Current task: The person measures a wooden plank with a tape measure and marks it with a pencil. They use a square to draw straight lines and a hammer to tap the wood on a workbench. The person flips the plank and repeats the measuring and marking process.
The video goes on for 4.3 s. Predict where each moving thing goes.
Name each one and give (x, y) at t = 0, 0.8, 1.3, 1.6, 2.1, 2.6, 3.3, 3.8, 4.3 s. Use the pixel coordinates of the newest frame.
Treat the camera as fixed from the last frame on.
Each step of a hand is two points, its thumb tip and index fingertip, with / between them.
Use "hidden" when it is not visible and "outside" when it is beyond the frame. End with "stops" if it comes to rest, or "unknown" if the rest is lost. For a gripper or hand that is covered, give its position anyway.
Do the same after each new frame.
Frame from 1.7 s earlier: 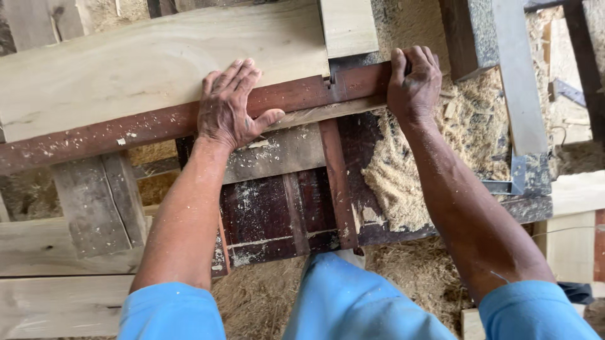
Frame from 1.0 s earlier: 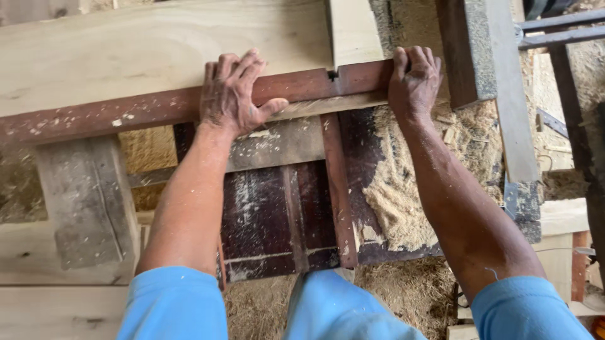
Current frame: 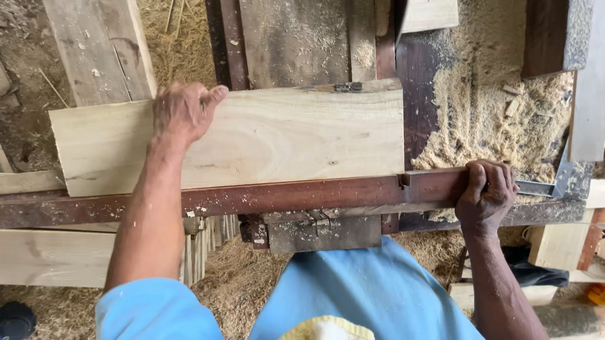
wide pale plank with bark edge: (232, 138) (223, 245) outside outside outside (137, 285) (298, 149) (314, 176) (332, 206)
sliding saw table with red-brown fence: (331, 194) (380, 160) (346, 144) stops
left hand: (224, 89)/(198, 103) (218, 236)/(186, 235) outside outside outside (136, 332)/(139, 321) (272, 192)/(254, 182) unknown

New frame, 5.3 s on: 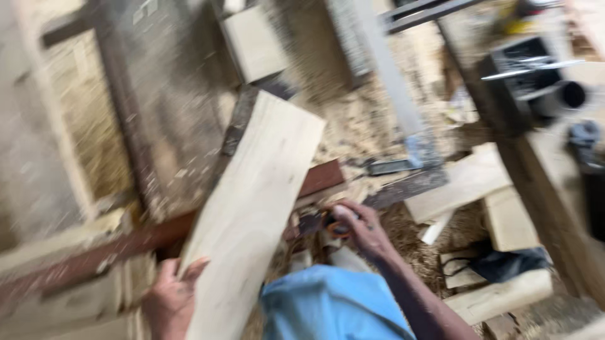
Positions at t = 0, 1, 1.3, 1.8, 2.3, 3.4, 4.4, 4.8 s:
wide pale plank with bark edge: (244, 227) (243, 209) (243, 209) (243, 209) (243, 209) (268, 188) (261, 214) (273, 211)
black and orange tape measure: (335, 221) (257, 225) (269, 230) (307, 248) (310, 272) (350, 300) (320, 146) (397, 241)
left hand: (203, 262)/(183, 268) (274, 243)/(279, 204) (266, 212)/(290, 217) (304, 245)/(317, 222) (304, 248)/(301, 253) (190, 198)/(208, 153) (263, 189)/(244, 169) (268, 193)/(248, 175)
right hand: (336, 211)/(328, 211) (288, 244)/(290, 218) (282, 247)/(297, 217) (296, 265)/(324, 224) (313, 274)/(314, 256) (359, 264)/(357, 266) (325, 127)/(327, 132) (389, 211)/(387, 225)

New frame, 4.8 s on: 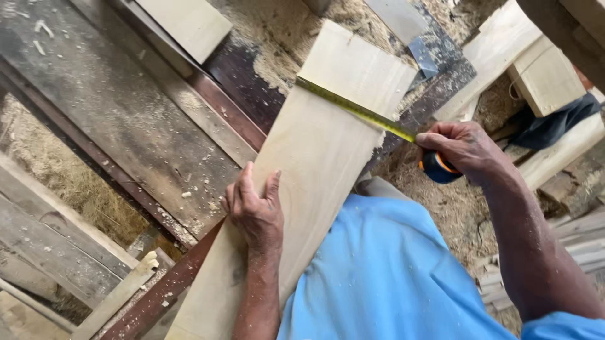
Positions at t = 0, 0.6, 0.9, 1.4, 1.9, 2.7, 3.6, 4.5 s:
wide pale plank with bark edge: (293, 189) (305, 179) (304, 181) (295, 186) (295, 185) (257, 230) (252, 238) (252, 238)
black and orange tape measure: (440, 165) (446, 166) (445, 163) (436, 180) (471, 226) outside hidden outside
left hand: (279, 173)/(250, 164) (275, 177)/(246, 171) (277, 176)/(247, 170) (271, 175)/(241, 170) (271, 168)/(243, 165) (178, 259)/(174, 266) outside outside/(222, 315)
right hand: (416, 134)/(418, 149) (417, 142)/(419, 154) (417, 141)/(419, 152) (417, 155)/(417, 170) (467, 202)/(458, 211) (446, 317)/(434, 321) outside outside

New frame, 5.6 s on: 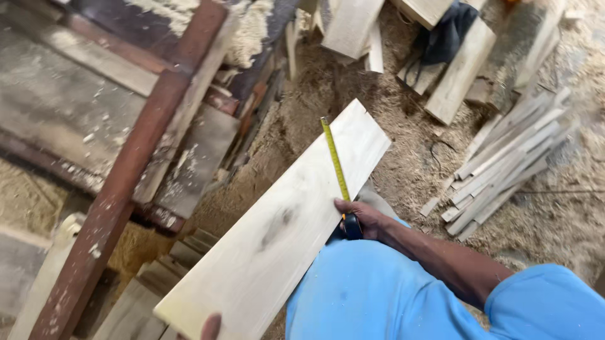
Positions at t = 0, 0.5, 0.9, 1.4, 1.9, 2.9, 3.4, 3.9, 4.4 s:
wide pale plank with bark edge: (279, 227) (348, 164) (402, 123) (446, 67) stops
long pale plank with saw marks: (352, 24) (352, 24) (352, 24) (352, 24) (351, 27) (340, 89) (373, 122) (360, 126) (273, 153)
black and orange tape measure: (351, 226) (390, 194) (431, 149) (396, 175) (388, 150) (371, 103) hidden hidden hidden
left hand: (218, 290)/(209, 304) (327, 177)/(309, 183) (394, 116)/(382, 120) (349, 57)/(342, 67) (333, 27)/(325, 40) (324, 144)/(312, 141) (344, 258)/(334, 236) (298, 264)/(283, 249) (212, 282)/(180, 284)
right hand: (335, 198)/(332, 210) (385, 165)/(377, 170) (429, 125)/(422, 132) (397, 156)/(389, 161) (379, 155)/(372, 161) (360, 79)/(353, 90) (347, 100)/(331, 114) (313, 81)/(301, 96) (254, 77)/(246, 92)

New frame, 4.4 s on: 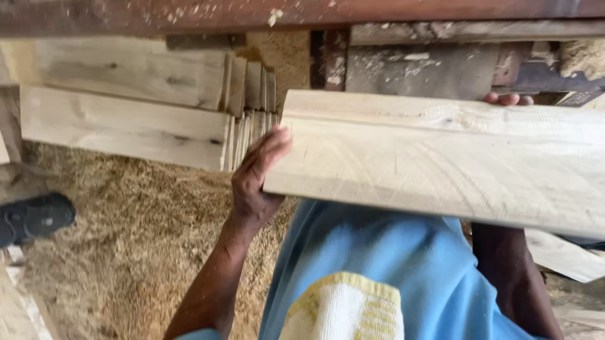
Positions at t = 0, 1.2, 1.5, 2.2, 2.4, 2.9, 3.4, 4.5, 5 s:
long pale plank with saw marks: (454, 159) (463, 71) (477, 61) (488, 57) (475, 63) outside outside outside outside
black and orange tape measure: hidden (440, 151) (457, 165) outside outside (596, 133) (589, 103) outside (599, 176)
left hand: (302, 171)/(290, 144) (252, 127)/(248, 125) (250, 90)/(247, 94) (247, 67)/(213, 52) (240, 66)/(218, 57) outside outside outside outside
right hand: (530, 84)/(499, 80) (513, 97)/(465, 97) (500, 99)/(459, 119) outside outside outside outside outside outside

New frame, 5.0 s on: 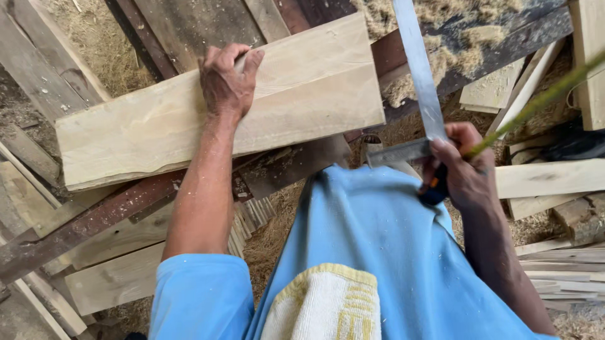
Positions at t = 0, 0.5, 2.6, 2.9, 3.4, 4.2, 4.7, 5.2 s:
long pale plank with saw marks: (222, 106) (226, 116) (223, 121) (241, 109) (181, 136) (252, 119) (237, 137) (229, 139)
black and orange tape measure: (435, 187) (382, 178) hidden (440, 24) stops
metal try square: (430, 137) (387, 128) hidden (467, 51) stops
left hand: (260, 52)/(248, 59) (265, 60)/(248, 54) (216, 96)/(193, 95) (216, 90)/(192, 93) (204, 148)/(159, 147) (274, 162)/(239, 155) (115, 198)/(107, 216) (171, 208)/(193, 202)
right hand: (438, 139)/(437, 140) (392, 136)/(395, 134) unknown

